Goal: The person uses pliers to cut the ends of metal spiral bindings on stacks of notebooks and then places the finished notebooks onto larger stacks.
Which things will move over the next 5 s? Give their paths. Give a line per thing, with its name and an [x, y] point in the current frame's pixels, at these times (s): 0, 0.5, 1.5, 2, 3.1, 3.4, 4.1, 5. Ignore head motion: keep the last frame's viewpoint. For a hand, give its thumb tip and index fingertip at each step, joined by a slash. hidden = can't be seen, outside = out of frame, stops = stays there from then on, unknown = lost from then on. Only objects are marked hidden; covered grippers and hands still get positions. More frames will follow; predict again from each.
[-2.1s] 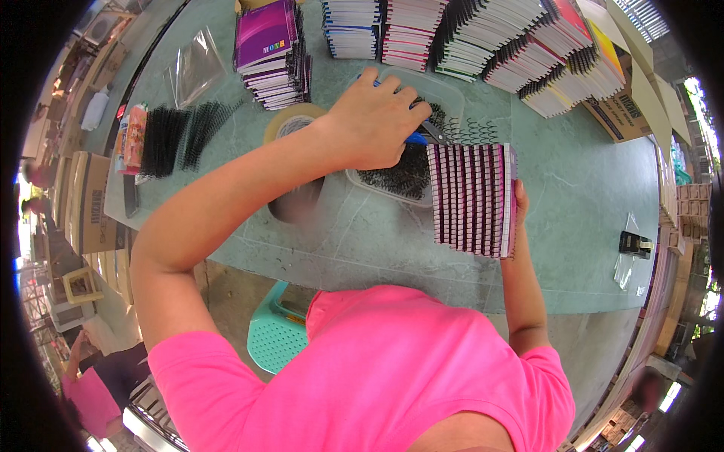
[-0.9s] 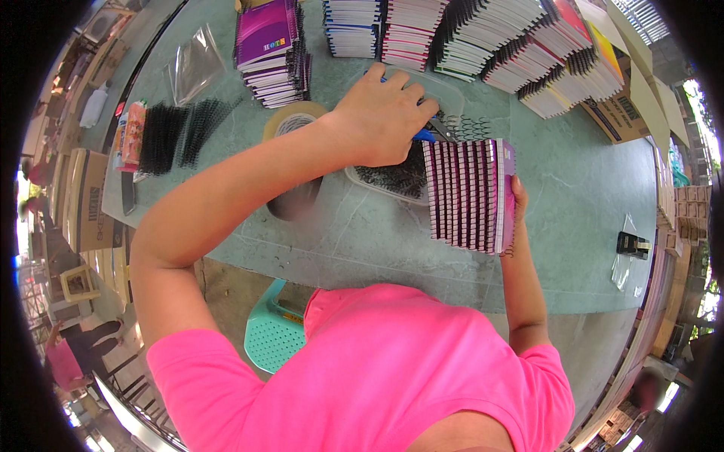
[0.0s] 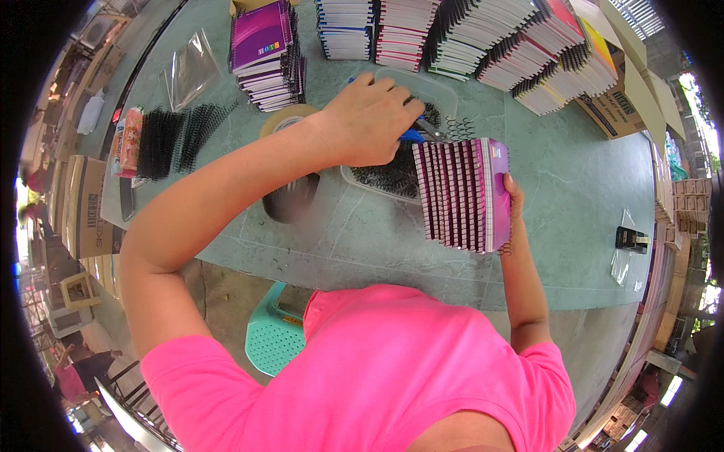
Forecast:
blue-handled cutting pliers: [419, 132] [420, 130] [423, 132] [427, 127] [347, 263] [379, 170] [437, 105] [424, 192]
stack of purple spiral notebooks: [462, 193] [463, 192] [464, 193] [464, 193] [483, 185] [481, 195] [475, 197] [494, 209]
left hand: [387, 138]/[407, 115] [392, 136]/[410, 110] [396, 139]/[409, 114] [401, 138]/[414, 111] [332, 272]/[336, 254] [370, 194]/[375, 162] [437, 135]/[440, 114] [428, 177]/[441, 202]
right hand: [503, 176]/[474, 171] [507, 176]/[474, 169] [505, 177]/[474, 171] [506, 176]/[476, 170] [525, 175]/[495, 164] [522, 178]/[493, 166] [515, 182]/[484, 172] [540, 204]/[507, 179]

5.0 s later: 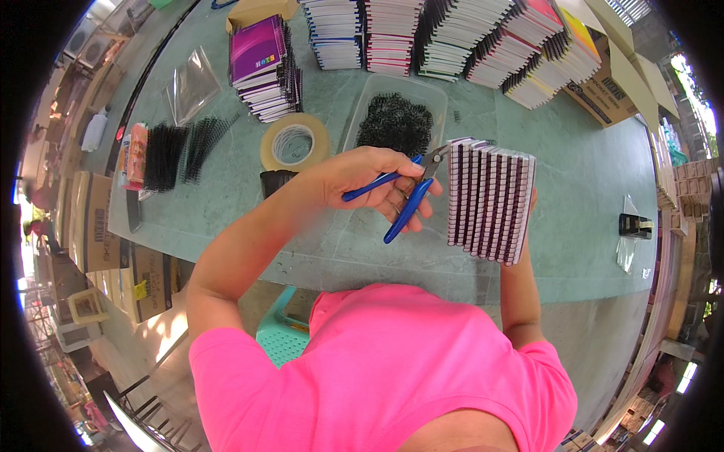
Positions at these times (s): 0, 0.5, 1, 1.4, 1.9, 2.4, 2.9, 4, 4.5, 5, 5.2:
blue-handled cutting pliers: [416, 185] [464, 123] [495, 120] [501, 145] [423, 163] [431, 163] [435, 182] [444, 160] [444, 158] [444, 163] [441, 187]
stack of purple spiral notebooks: [490, 201] [504, 215] [527, 244] [530, 232] [482, 199] [484, 206] [482, 204] [479, 197] [476, 198] stops
left hand: [418, 170]/[434, 194] [457, 137]/[448, 129] [479, 130]/[479, 125] [477, 149]/[482, 140] [425, 153]/[434, 175] [429, 173]/[428, 179] [445, 166]/[445, 193] [446, 177]/[426, 166] [442, 175]/[424, 162] [448, 176]/[424, 162] [457, 175]/[442, 196]
right hand: [535, 193]/[500, 170] [536, 205]/[512, 187] [550, 242]/[540, 228] [554, 231]/[540, 211] [523, 185]/[496, 168] [530, 193]/[500, 173] [527, 198]/[496, 176] [525, 190]/[492, 170] [521, 189]/[487, 171] [515, 189]/[481, 174] [516, 191]/[480, 175]

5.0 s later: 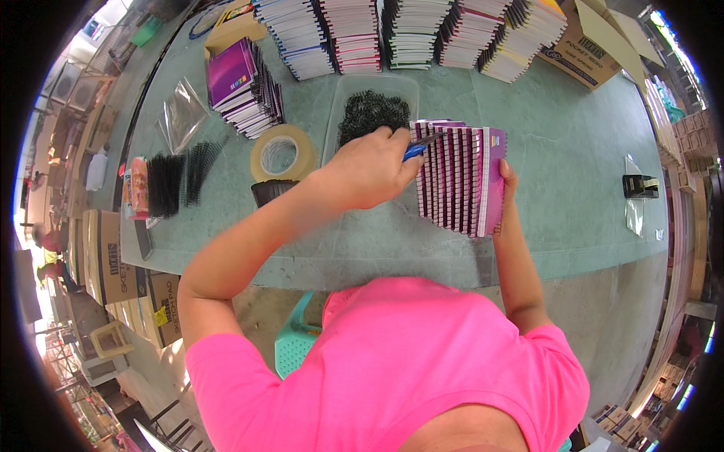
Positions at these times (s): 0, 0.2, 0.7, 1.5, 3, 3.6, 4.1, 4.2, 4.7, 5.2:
blue-handled cutting pliers: [416, 148] [415, 171] [420, 175] [436, 151] [387, 239] [387, 239] [387, 239] [387, 239] [390, 245] [383, 150]
stack of purple spiral notebooks: [460, 180] [462, 184] [461, 186] [459, 186] [424, 251] [486, 202] [481, 208] [480, 207] [488, 204] [457, 195]
left hand: [421, 160]/[399, 151] [428, 157]/[421, 181] [433, 160]/[425, 186] [434, 169]/[420, 155] [402, 250]/[419, 233] [468, 156]/[485, 161] [462, 156]/[480, 178] [463, 155]/[480, 180] [378, 262]/[397, 225] [376, 170]/[370, 150]
right hand: [501, 164]/[465, 156] [501, 166]/[464, 157] [499, 168]/[463, 160] [496, 169]/[460, 161] [505, 254]/[454, 250] [465, 229]/[524, 195] [450, 246]/[516, 195] [451, 244]/[514, 194] [529, 207]/[489, 181] [496, 169]/[463, 165]

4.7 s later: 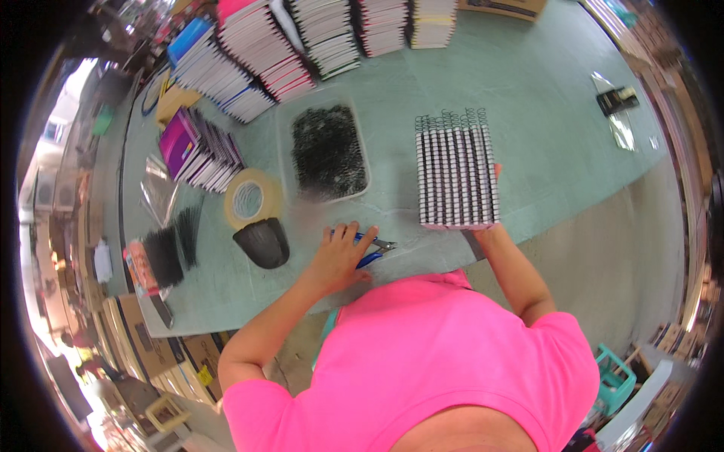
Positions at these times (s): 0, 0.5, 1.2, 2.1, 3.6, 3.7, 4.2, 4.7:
blue-handled cutting pliers: [371, 249] [319, 167] [305, 176] [299, 167] [303, 161] [300, 162] stops
stack of purple spiral notebooks: [457, 175] [421, 178] [412, 180] [402, 172] [401, 167] [399, 165] [393, 166] [390, 167]
left hand: [368, 268]/[375, 227] [325, 186]/[313, 170] [304, 193]/[295, 170] [292, 178]/[289, 156] [296, 178]/[294, 152] [293, 177]/[291, 154] [287, 177]/[286, 147] [291, 174]/[288, 152]
right hand: [500, 163]/[451, 152] [450, 138]/[416, 146] [438, 139]/[409, 145] [425, 129]/[394, 139] [426, 123]/[396, 137] [419, 127]/[398, 137] [413, 123]/[388, 135] [410, 124]/[385, 137]

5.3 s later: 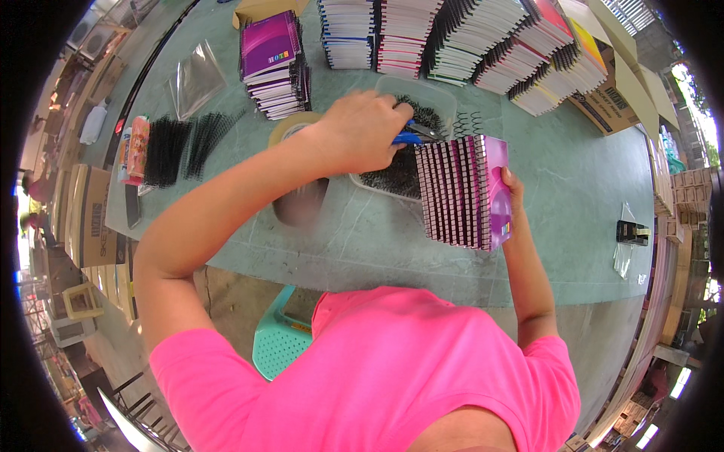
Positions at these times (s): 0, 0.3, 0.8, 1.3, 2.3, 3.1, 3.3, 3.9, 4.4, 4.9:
blue-handled cutting pliers: [412, 136] [422, 131] [426, 130] [424, 127] [421, 115] [410, 174] [412, 179] [416, 164] [434, 179] [439, 177]
stack of purple spiral notebooks: [463, 191] [461, 192] [461, 191] [460, 190] [464, 190] [494, 197] [491, 201] stops
left hand: [389, 147]/[397, 119] [399, 138]/[409, 116] [404, 135]/[409, 112] [410, 141]/[412, 111] [429, 148]/[433, 129] [415, 152]/[427, 185] [419, 157]/[425, 191] [427, 163]/[412, 174] [446, 169]/[433, 191] [456, 178]/[433, 188]
right hand: [503, 170]/[471, 164] [502, 170]/[469, 163] [501, 168]/[468, 163] [493, 167]/[465, 162] [500, 164]/[471, 160] [529, 178]/[502, 161] [525, 180]/[503, 163] [534, 188]/[507, 166] [537, 192]/[509, 170] [535, 194]/[506, 173]

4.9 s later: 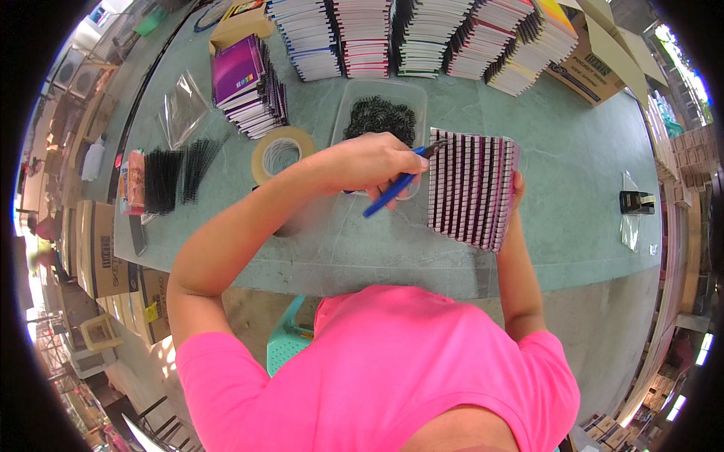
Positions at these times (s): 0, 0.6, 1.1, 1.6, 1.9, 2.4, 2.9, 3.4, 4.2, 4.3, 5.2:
blue-handled cutting pliers: [407, 171] [429, 174] [441, 170] [456, 175] [460, 178] [500, 197] [553, 186] [566, 212] [574, 177] [567, 181] [502, 203]
stack of purple spiral notebooks: [473, 189] [480, 192] [477, 193] [484, 192] [490, 198] [516, 212] [545, 218] [561, 220] [558, 207] [556, 206] [552, 103]
left hand: [422, 168]/[405, 183] [443, 156]/[433, 186] [454, 160]/[439, 186] [469, 160]/[451, 187] [479, 165]/[457, 193] [516, 181]/[501, 211] [553, 207]/[532, 183] [576, 194]/[564, 228] [583, 192]/[556, 177] [581, 191]/[553, 191] [505, 213]/[496, 195]
right hand: [518, 174]/[484, 157] [527, 179]/[492, 159] [521, 180]/[486, 163] [530, 183]/[495, 163] [536, 188]/[501, 166] [561, 204]/[526, 180] [584, 212]/[554, 187] [594, 216]/[566, 192] [587, 203]/[559, 183] [586, 201]/[557, 182] [562, 90]/[550, 93]

